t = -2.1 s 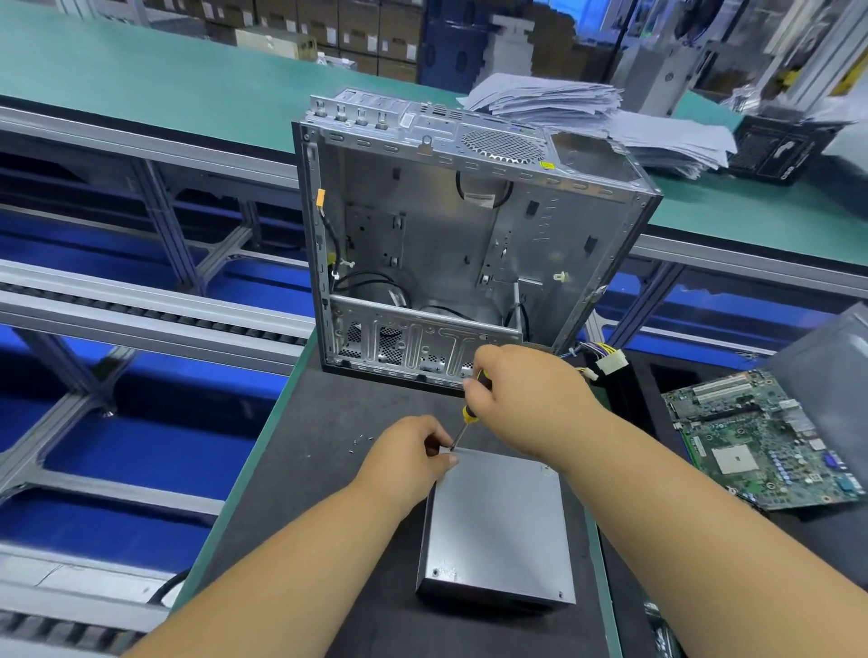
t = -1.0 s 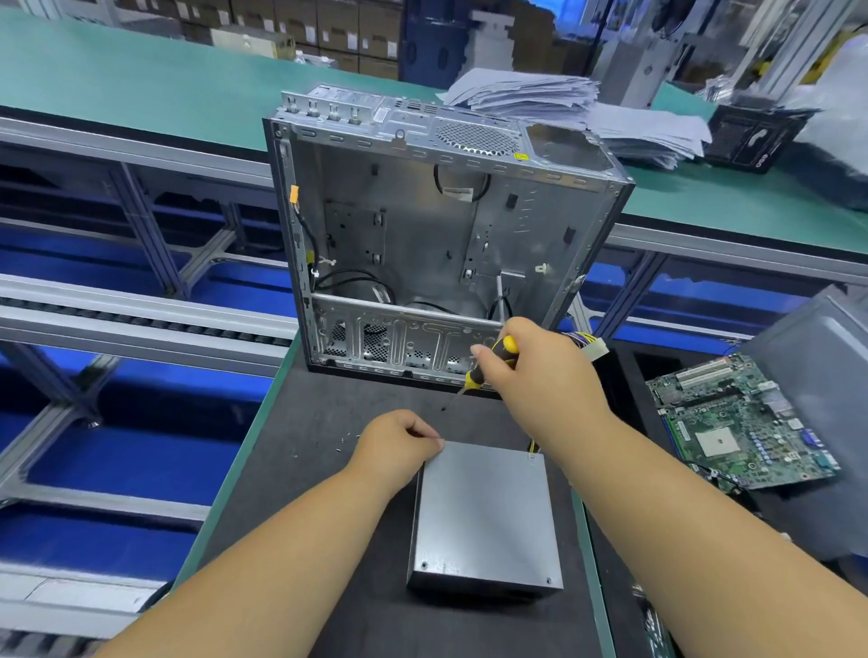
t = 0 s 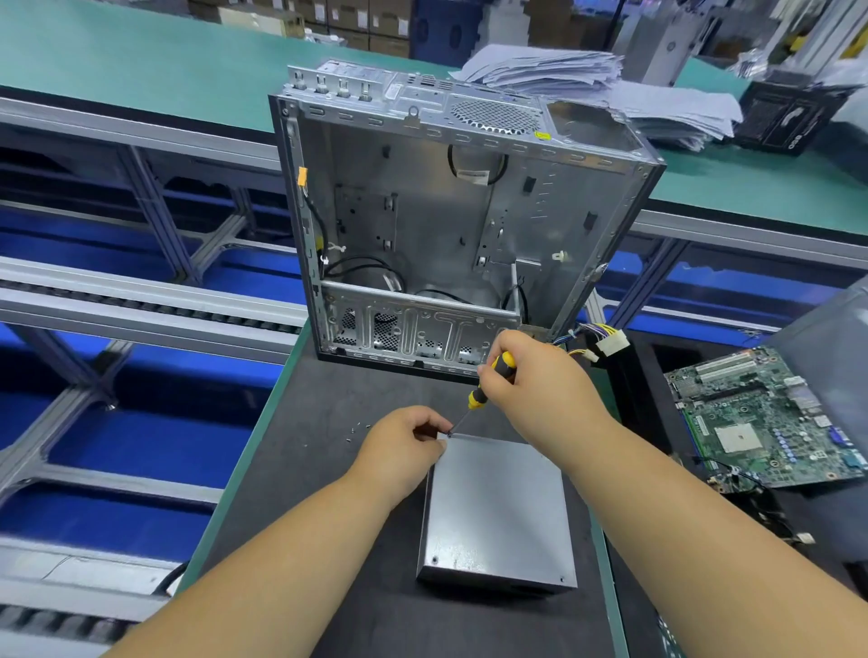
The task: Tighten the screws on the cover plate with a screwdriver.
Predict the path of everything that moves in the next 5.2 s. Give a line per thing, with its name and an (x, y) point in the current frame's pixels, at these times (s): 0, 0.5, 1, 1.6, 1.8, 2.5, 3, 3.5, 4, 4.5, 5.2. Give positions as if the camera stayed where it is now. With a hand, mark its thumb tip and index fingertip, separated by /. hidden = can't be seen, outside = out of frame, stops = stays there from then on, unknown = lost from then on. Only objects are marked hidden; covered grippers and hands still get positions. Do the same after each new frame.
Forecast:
yellow and black screwdriver: (477, 397) (481, 398) (472, 397) (466, 399) (467, 396) (464, 398) (464, 399) (464, 397) (482, 377) (483, 371) (488, 378)
left hand: (442, 443)/(454, 431) (441, 441)/(453, 432) (441, 441)/(452, 431) (441, 441)/(450, 431) (442, 440)/(449, 430) (443, 440)/(451, 428) (443, 438)/(451, 428) (441, 440)/(450, 428) (448, 437)/(452, 431) (442, 435)/(449, 433) (367, 415)/(373, 417)
right hand: (480, 364)/(491, 369) (483, 366)/(494, 372) (465, 348)/(499, 366) (462, 358)/(480, 351) (463, 360)/(472, 364) (455, 355)/(490, 361) (459, 377)/(468, 375) (454, 357)/(484, 357) (489, 338)/(507, 351) (501, 337)/(508, 359) (517, 359)/(512, 372)

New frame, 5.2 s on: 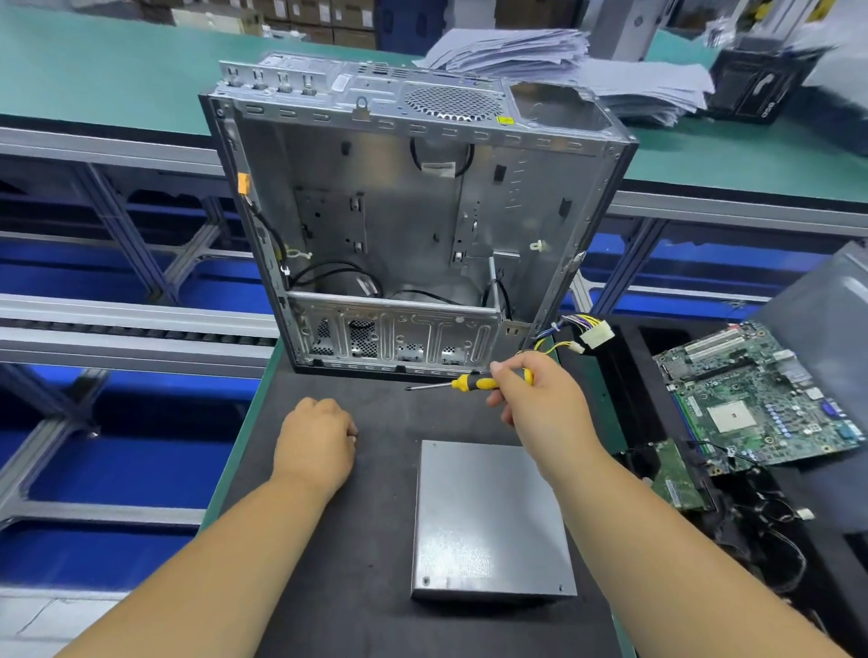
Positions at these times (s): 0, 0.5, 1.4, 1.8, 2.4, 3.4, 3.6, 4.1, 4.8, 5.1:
yellow and black screwdriver: (469, 383) (507, 398) (700, 476) (685, 454) (610, 419) (569, 414) (563, 414) (569, 416) (572, 414) (572, 422)
small metal screw: hidden hidden (570, 460) (558, 442) hidden hidden hidden hidden hidden hidden
left hand: (349, 428)/(356, 430) (384, 420)/(388, 420) (563, 461)/(567, 460) (550, 446)/(558, 446) (513, 456)/(533, 430) (541, 460)/(535, 449) stops
right hand: (499, 360)/(495, 374) (543, 374)/(536, 388) (738, 451)/(740, 466) (719, 443)/(722, 441) (634, 403)/(641, 405) (595, 399)/(569, 405) (567, 392)/(563, 385) (554, 369)/(592, 381) (572, 374)/(575, 375) (554, 364)/(578, 373)

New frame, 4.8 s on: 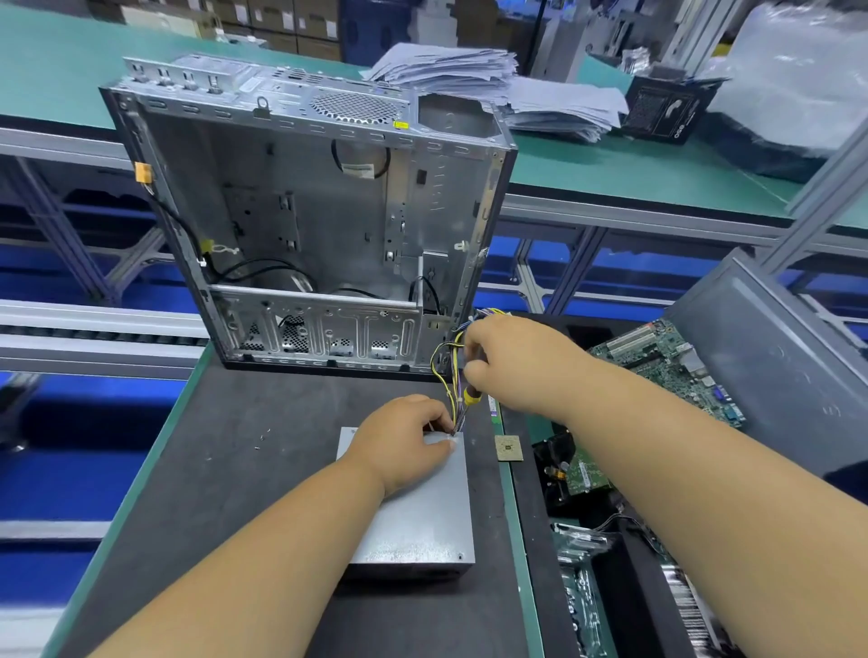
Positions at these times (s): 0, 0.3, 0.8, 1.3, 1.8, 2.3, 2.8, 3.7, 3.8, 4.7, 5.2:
right hand: (469, 357)/(475, 359) (452, 348)/(476, 357) (452, 346)/(494, 364) (450, 354)/(474, 361) (452, 360)/(470, 361) (459, 359)/(462, 354) (463, 364)/(461, 344) (460, 362)/(459, 343) (450, 358)/(470, 352) (443, 358)/(468, 362) (456, 359)/(457, 350)

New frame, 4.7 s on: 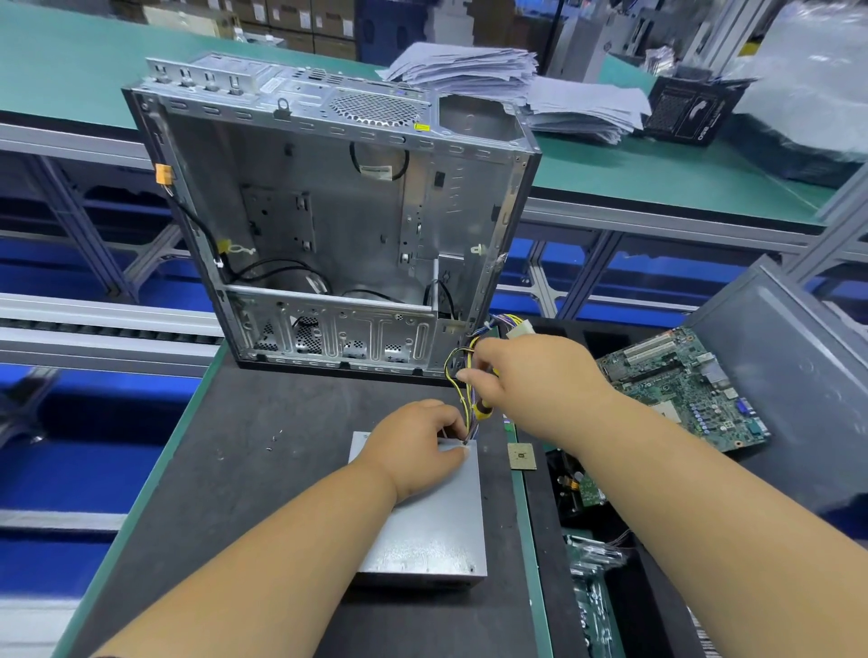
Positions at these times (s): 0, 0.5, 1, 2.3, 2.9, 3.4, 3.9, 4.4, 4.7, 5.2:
yellow and black screwdriver: (483, 408) (479, 410) (484, 409) (482, 407) (485, 404) (484, 405) (481, 403) (479, 404) (488, 402) (470, 351)
left hand: (463, 447)/(464, 441) (463, 450)/(463, 443) (464, 448)/(461, 440) (465, 448)/(463, 440) (465, 448)/(463, 440) (465, 448)/(464, 439) (464, 448)/(462, 441) (464, 449)/(463, 440) (463, 442)/(461, 439) (418, 402)/(425, 407)
right hand: (460, 366)/(484, 371) (473, 368)/(474, 358) (484, 372)/(482, 356) (479, 370)/(470, 357) (475, 366)/(511, 368) (487, 380)/(484, 380) (474, 372)/(491, 368) (482, 372)/(497, 366) (484, 366)/(505, 367) (494, 335)/(496, 341)

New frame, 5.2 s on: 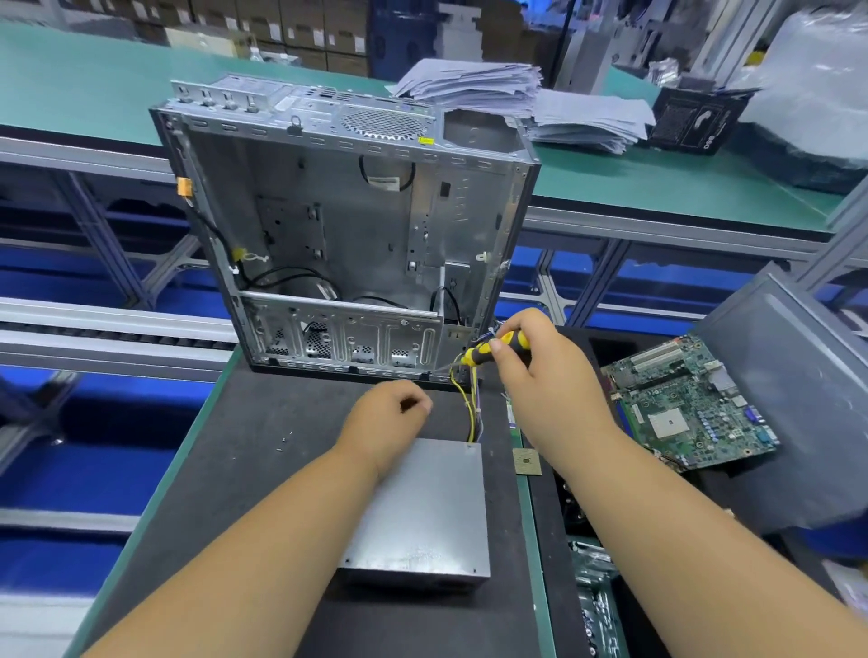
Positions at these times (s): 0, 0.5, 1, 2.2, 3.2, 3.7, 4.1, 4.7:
yellow and black screwdriver: (473, 355) (364, 370) (343, 380) (368, 412) (408, 550) (359, 547) (335, 557) (338, 556)
small metal screw: hidden hidden (275, 436) (308, 439) (356, 613) hidden hidden hidden
left hand: (424, 406)/(431, 411) (266, 456)/(267, 446) (277, 437)/(277, 441) (304, 447)/(308, 439) (340, 593)/(357, 561) (338, 575)/(347, 564) (342, 573)/(343, 565) (344, 567)/(341, 564)
right hand: (496, 340)/(498, 346) (385, 353)/(388, 359) (366, 360)/(365, 365) (406, 382)/(401, 391) (424, 510)/(430, 522) (364, 514)/(372, 513) (343, 525)/(348, 520) (326, 502)/(328, 472)

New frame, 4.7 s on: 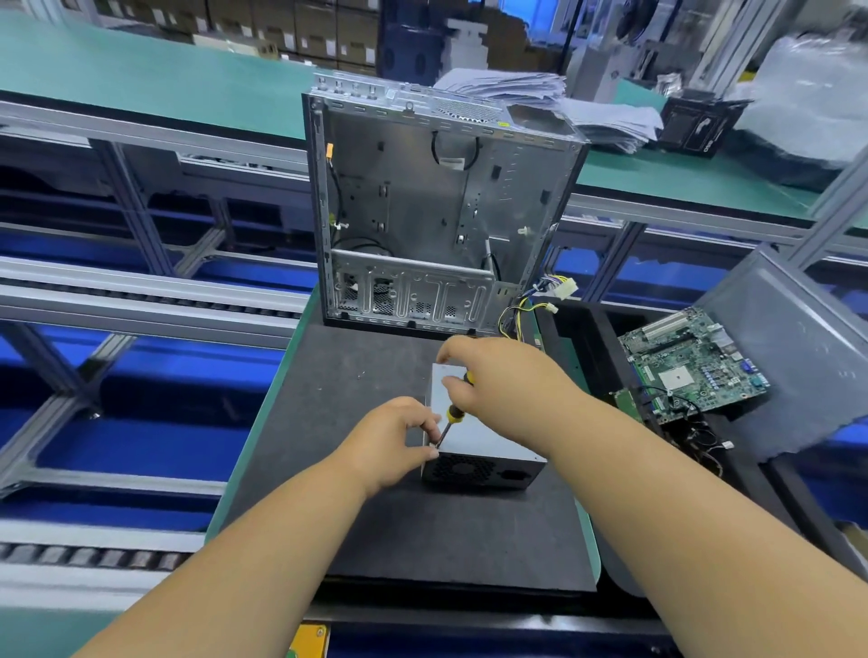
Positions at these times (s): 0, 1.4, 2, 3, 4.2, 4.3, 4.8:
right hand: (447, 373)/(441, 359) (442, 361)/(468, 368) (448, 376)/(450, 363) (441, 362)/(465, 372) (452, 352)/(489, 379) (456, 367)/(471, 371) (458, 372)/(448, 356)

